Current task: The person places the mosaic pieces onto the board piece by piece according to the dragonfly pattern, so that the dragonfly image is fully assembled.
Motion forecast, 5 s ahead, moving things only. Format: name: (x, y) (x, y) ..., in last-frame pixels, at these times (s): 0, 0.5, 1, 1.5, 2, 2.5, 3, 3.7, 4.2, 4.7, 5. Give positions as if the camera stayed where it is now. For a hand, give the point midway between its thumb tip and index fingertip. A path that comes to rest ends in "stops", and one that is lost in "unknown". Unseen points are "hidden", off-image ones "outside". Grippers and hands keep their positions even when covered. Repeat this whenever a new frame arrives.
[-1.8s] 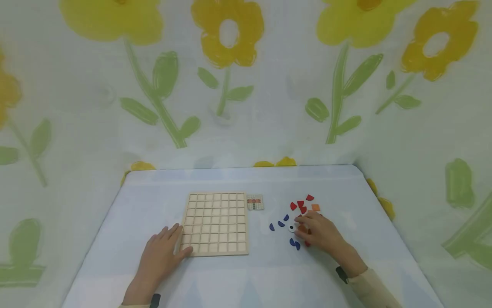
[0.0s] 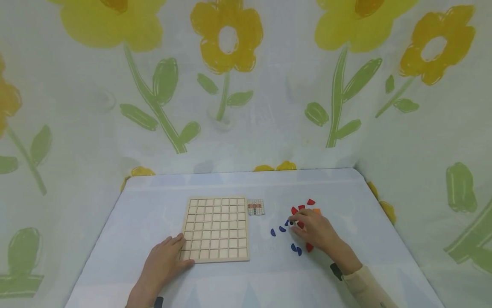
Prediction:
white eye piece with black pupil: (291, 222) (287, 211) (267, 205) (235, 198) (217, 193) (210, 206) stops
right hand: (290, 227) (284, 216) (264, 208) (232, 201) (213, 195) (206, 208) (204, 211) (204, 210) (205, 206) (231, 202) (252, 200)

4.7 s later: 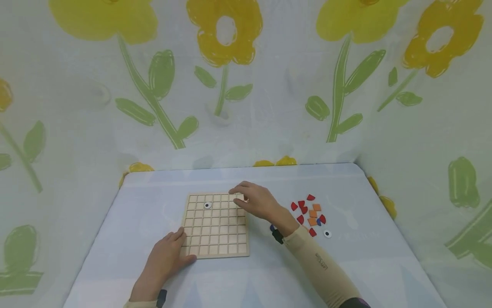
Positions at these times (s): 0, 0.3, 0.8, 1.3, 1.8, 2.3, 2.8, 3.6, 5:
white eye piece with black pupil: (327, 234) (327, 234) (327, 234) (327, 234) (327, 234) (328, 233) (327, 234) (327, 234) (292, 216)
right hand: (230, 199) (251, 197) (290, 202) (313, 214) (327, 227) (327, 240) (325, 239) (324, 239) (291, 221)

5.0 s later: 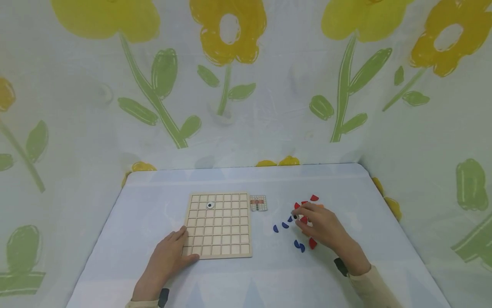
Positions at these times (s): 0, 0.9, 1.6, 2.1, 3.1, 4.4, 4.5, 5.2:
white eye piece with black pupil: (295, 216) (249, 207) (228, 202) (221, 202) (219, 204) stops
right hand: (293, 222) (245, 210) (225, 205) (217, 204) (214, 206) (226, 203) (233, 203) (278, 192)

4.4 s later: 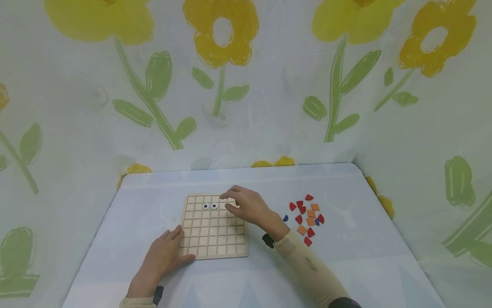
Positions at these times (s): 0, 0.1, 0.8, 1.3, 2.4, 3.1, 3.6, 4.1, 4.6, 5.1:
red quarter-circle piece: (292, 206) (292, 206) hidden hidden (292, 207) (291, 208) (291, 208) (291, 207) (290, 208) (271, 204)
right hand: (222, 203) (228, 203) (273, 192) (285, 204) (290, 208) (290, 210) (290, 210) (291, 211) (290, 211) (271, 207)

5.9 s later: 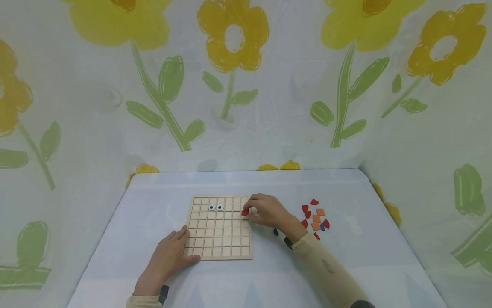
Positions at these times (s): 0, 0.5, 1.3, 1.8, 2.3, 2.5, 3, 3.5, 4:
red quarter-circle piece: (245, 212) (221, 211) (212, 216) stops
right hand: (243, 215) (220, 213) (209, 218) (209, 218) (209, 219) (209, 219) (210, 215) (227, 207) (260, 204)

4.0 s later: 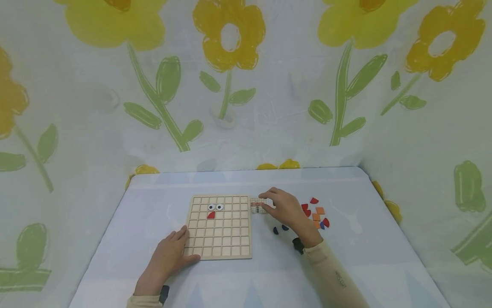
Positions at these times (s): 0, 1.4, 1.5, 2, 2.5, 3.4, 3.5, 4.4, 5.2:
red quarter-circle piece: (305, 206) (303, 205) (302, 205) (301, 204) (301, 204) (262, 197) (260, 198) (225, 212) (219, 213)
right hand: (259, 203) (301, 207) (300, 207) (299, 209) (298, 208) (259, 201) (256, 201) (221, 216) (215, 217)

